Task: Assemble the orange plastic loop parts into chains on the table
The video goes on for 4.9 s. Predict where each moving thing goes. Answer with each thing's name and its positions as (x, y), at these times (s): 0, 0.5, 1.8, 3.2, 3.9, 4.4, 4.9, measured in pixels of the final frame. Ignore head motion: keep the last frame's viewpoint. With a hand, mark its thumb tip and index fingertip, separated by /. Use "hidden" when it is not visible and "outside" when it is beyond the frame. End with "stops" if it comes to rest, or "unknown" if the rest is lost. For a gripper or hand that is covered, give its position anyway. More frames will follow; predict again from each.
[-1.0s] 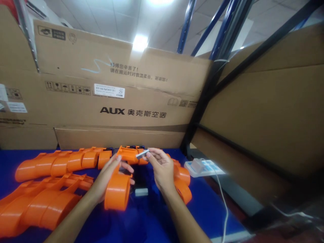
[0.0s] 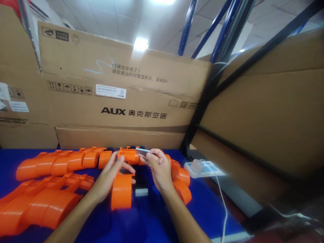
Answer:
orange plastic loop body: (123, 184) (125, 187) (123, 183) (125, 192) (121, 188) (122, 188) (121, 192)
small metal blade: (143, 151) (141, 153) (126, 149) (131, 154) (124, 150) (125, 151) (126, 154)
black plastic roller: hidden hidden (138, 178) (131, 158) (125, 154) (125, 155) (125, 158)
small blue side cap: hidden hidden hidden hidden hidden (146, 180) (139, 159)
left hand: (125, 157)/(125, 155) (126, 158)/(128, 156) (123, 157)/(124, 154) (131, 165)/(130, 158) (127, 160)/(124, 158) (127, 160)/(124, 157) (128, 162)/(126, 157)
right hand: (148, 154)/(150, 152) (146, 155)/(147, 154) (138, 180)/(136, 176) (141, 162)/(138, 149) (148, 182)/(148, 174) (147, 183)/(146, 177) (142, 160)/(138, 157)

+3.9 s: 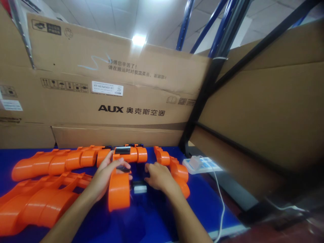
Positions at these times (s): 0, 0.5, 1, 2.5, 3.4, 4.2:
orange plastic loop body: (119, 185) (120, 185) (120, 190) (123, 189) (124, 190) (125, 197)
small metal blade: (122, 148) (122, 148) (123, 151) (125, 153) (126, 154) hidden
black plastic roller: (123, 151) (123, 152) (123, 155) (125, 157) (126, 159) (128, 160)
small blue side cap: hidden (145, 177) (137, 157) (135, 160) (134, 165) (134, 164)
left hand: (125, 158)/(122, 155) (124, 157)/(122, 155) (126, 159)/(124, 154) (128, 162)/(124, 153) (131, 166)/(126, 155) (134, 173)/(135, 154)
right hand: (147, 179)/(147, 171) (146, 180)/(145, 174) (140, 157)/(136, 155) (133, 165)/(136, 170) (134, 166)/(137, 171) (137, 158)/(137, 154)

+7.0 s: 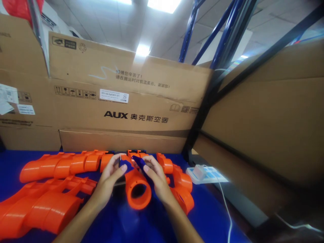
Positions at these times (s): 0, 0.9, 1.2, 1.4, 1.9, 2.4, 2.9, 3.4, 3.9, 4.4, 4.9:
orange plastic loop body: (137, 186) (140, 183) (137, 180) (128, 169) (123, 170) (134, 193) (130, 167) (160, 153) (157, 158) (155, 162) (155, 161)
orange plastic loop body: (183, 199) (183, 199) (183, 199) (183, 199) (183, 199) (183, 199) (183, 199) (183, 199) (183, 199) (183, 199) (174, 197)
small metal blade: hidden hidden hidden hidden hidden (122, 156) (108, 148) hidden hidden hidden hidden
black plastic roller: hidden hidden hidden hidden hidden (122, 162) (111, 149) hidden hidden hidden hidden
translucent blue cover: (140, 163) (142, 167) (142, 170) (138, 172) (136, 173) (133, 167) (119, 157) hidden hidden hidden hidden
left hand: (125, 163)/(124, 153) (127, 167)/(125, 153) (125, 168)/(125, 151) (128, 167)/(125, 154) (127, 166)/(121, 158) (126, 167)/(127, 158) (111, 152)/(115, 154) (115, 156)/(119, 157) (113, 155)/(119, 157) (117, 157)/(121, 160) (120, 159)/(123, 161)
right hand: (144, 165)/(141, 161) (139, 171)/(140, 158) (135, 179)/(139, 160) (133, 181)/(137, 159) (132, 181)/(135, 158) (143, 167)/(134, 178) (133, 184)/(138, 162) (161, 151)/(169, 145) (155, 154)/(161, 152) (159, 158)/(160, 154) (184, 190)/(188, 186)

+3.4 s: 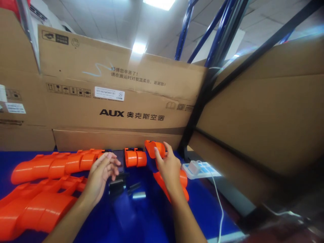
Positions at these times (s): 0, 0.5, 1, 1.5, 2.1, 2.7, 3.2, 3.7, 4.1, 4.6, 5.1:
orange plastic loop body: (155, 149) (152, 155) (151, 159) stops
orange plastic loop body: (163, 185) (163, 185) (163, 185) (172, 191) (171, 181) (117, 178) (117, 182) (117, 182) (115, 193) (121, 195) (122, 196)
small metal blade: (139, 195) (139, 195) (139, 195) (139, 195) (139, 195) (139, 195) (139, 195) (136, 191) (137, 161) (140, 154) (139, 155)
left hand: (111, 154)/(115, 155) (109, 153)/(115, 155) (113, 155)/(118, 157) (116, 156)/(119, 159) (119, 158)/(122, 161) (114, 154)/(120, 160) (117, 156)/(120, 164) (117, 156)/(118, 164) (122, 161)/(122, 164) (124, 162)/(126, 165) (124, 162)/(127, 166)
right hand: (157, 149)/(165, 142) (151, 152)/(157, 149) (156, 155)/(156, 151) (179, 185)/(183, 181) (171, 177)/(176, 174) (135, 160)/(135, 166) (146, 193)/(143, 195) (146, 194)/(143, 194) (140, 166)/(142, 167) (144, 155)/(144, 158) (142, 156)/(141, 160)

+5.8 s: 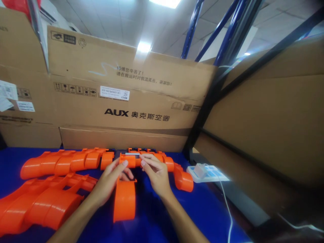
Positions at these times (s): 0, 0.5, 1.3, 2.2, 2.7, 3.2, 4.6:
orange plastic loop body: (125, 192) (124, 191) (128, 193) (131, 201) (122, 189) (124, 190) (125, 194)
small metal blade: (133, 155) (127, 153) (128, 155) (132, 160) (123, 152) (124, 152) (127, 156)
black plastic roller: hidden hidden (144, 159) (133, 164) (123, 156) (124, 156) (127, 160)
left hand: (128, 161)/(130, 165) (126, 161)/(128, 165) (129, 163)/(129, 163) (135, 171)/(135, 163) (125, 163)/(124, 166) (125, 163)/(125, 164) (129, 164)/(129, 163)
right hand: (142, 163)/(139, 156) (141, 171)/(140, 172) (146, 164)/(146, 161) (139, 169)/(135, 161) (144, 179)/(141, 175) (141, 183)/(137, 178) (140, 164)/(147, 159)

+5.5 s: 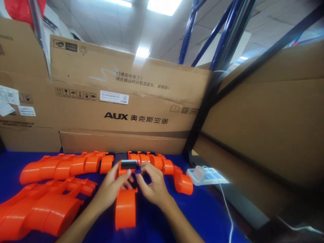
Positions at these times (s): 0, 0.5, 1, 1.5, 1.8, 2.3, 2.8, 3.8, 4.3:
orange plastic loop body: (126, 200) (122, 202) (125, 206) (122, 206) (120, 201) (120, 198) (120, 200) (139, 189) (143, 184)
small blue side cap: (138, 169) (138, 167) (139, 170) (132, 170) (126, 164) (120, 160) (122, 163) (126, 165) (127, 168)
translucent blue cover: hidden hidden hidden hidden hidden hidden (141, 179) (137, 160) (142, 166)
left hand: (130, 169)/(131, 165) (130, 168)/(131, 167) (136, 181)/(137, 163) (135, 173)/(138, 162) (127, 166)/(131, 162) (120, 162)/(126, 163) (124, 164)/(128, 161) (128, 167)/(127, 160) (131, 170)/(127, 159)
right hand: (139, 173)/(142, 178) (143, 169)/(144, 168) (141, 168)/(140, 158) (134, 170)/(139, 165) (141, 163)/(138, 169) (132, 199)/(134, 201) (144, 163)/(151, 172) (141, 165)/(141, 161) (141, 170)/(139, 162)

